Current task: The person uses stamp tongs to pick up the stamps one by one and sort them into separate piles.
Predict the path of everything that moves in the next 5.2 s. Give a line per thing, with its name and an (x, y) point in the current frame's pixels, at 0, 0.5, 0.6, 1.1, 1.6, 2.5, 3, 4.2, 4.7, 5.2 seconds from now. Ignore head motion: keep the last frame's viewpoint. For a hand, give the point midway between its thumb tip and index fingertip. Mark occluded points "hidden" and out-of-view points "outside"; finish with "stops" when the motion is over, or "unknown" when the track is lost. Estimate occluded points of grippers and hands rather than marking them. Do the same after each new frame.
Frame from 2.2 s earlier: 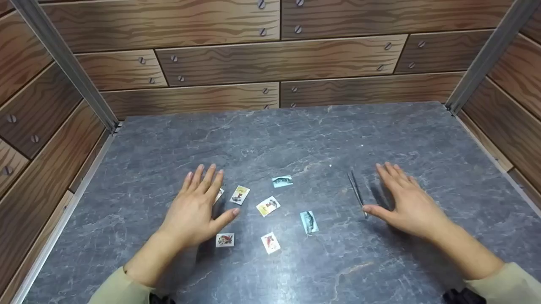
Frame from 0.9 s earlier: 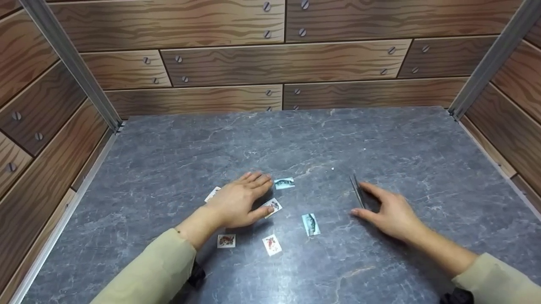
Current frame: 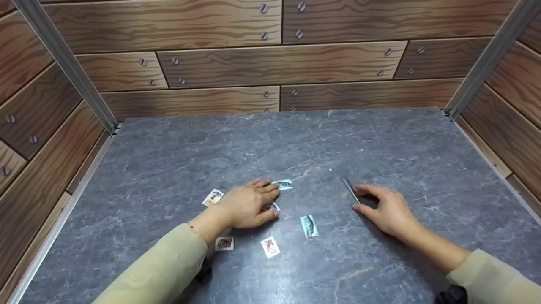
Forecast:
metal stamp tongs: (352, 191) (350, 190) (349, 190) (350, 192) (350, 181) (318, 173) (311, 176) stops
right hand: (360, 198) (358, 200) (357, 200) (362, 198) (361, 186) (330, 177) (323, 179) (319, 178) stops

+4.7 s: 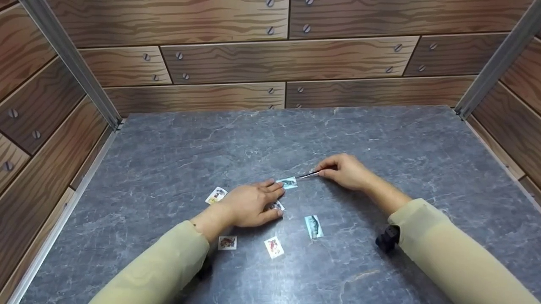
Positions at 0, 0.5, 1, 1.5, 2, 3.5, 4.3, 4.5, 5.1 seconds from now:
metal stamp tongs: (313, 174) (313, 174) (313, 175) (320, 169) (338, 163) (384, 156) (393, 159) (393, 158) (398, 154)
blue fish stamp: (287, 182) (287, 183) (288, 182) (294, 176) (312, 168) (357, 158) (367, 163) (369, 164) (368, 168)
left hand: (292, 203) (292, 203) (291, 201) (297, 212) (311, 235) unknown
right hand: (323, 176) (323, 177) (324, 177) (331, 173) (350, 166) (394, 159) (403, 161) stops

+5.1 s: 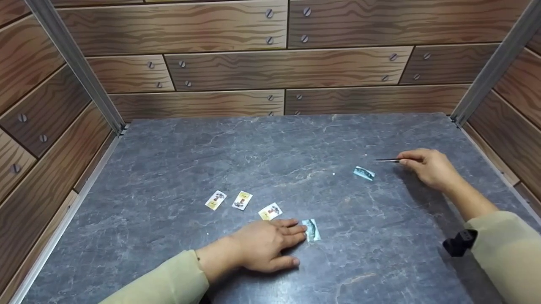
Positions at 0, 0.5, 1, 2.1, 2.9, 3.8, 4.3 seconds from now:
metal stamp tongs: (394, 160) (376, 169) (355, 188) (339, 219) stops
right hand: (402, 164) (384, 173) (364, 191) (347, 221) stops

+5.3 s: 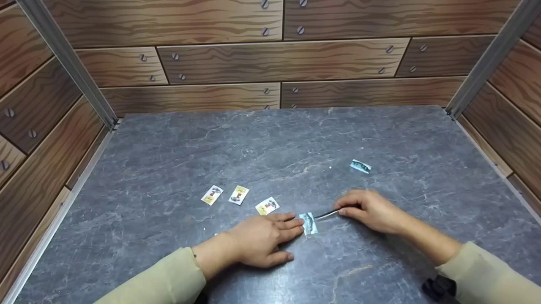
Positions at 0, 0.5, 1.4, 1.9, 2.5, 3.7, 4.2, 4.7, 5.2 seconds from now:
metal stamp tongs: (330, 213) (330, 213) (330, 213) (330, 213) (332, 213) (349, 200) (361, 190) (381, 174) (394, 166)
blue fish stamp: (309, 223) (309, 223) (308, 223) (309, 223) (309, 224) (323, 206) (335, 194) (353, 175) (366, 165)
left hand: (307, 243) (307, 243) (307, 242) (307, 242) (295, 233) (225, 221) stops
right hand: (341, 214) (341, 215) (341, 215) (342, 215) (343, 215) (361, 202) (373, 192) (391, 178) (405, 170)

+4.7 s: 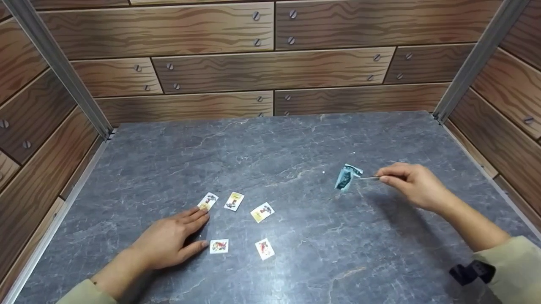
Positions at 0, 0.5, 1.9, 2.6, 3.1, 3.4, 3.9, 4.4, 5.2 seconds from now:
metal stamp tongs: (372, 177) (385, 169) (384, 171) (384, 170) (392, 167) (390, 163) (361, 156) (313, 151) (254, 168)
blue fish stamp: (345, 179) (358, 169) stops
right hand: (382, 181) (395, 173) (392, 174) (393, 173) (401, 170) (399, 166) (371, 160) (325, 155) (267, 170)

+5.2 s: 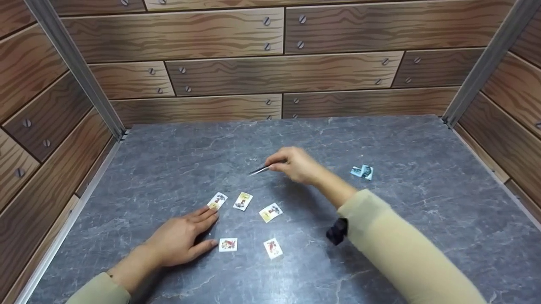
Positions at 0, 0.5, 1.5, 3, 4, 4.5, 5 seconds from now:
metal stamp tongs: (263, 169) (246, 186) (244, 190) (245, 186) (276, 169) (292, 164) (307, 161)
yellow and white stamp: (217, 201) (217, 201) (217, 201) (219, 197) (249, 174) (264, 167) (281, 163)
left hand: (228, 228) (228, 228) (228, 228) (228, 229) (244, 224) (246, 224) unknown
right hand: (275, 171) (259, 187) (257, 190) (259, 187) (291, 172) (307, 167) (321, 165)

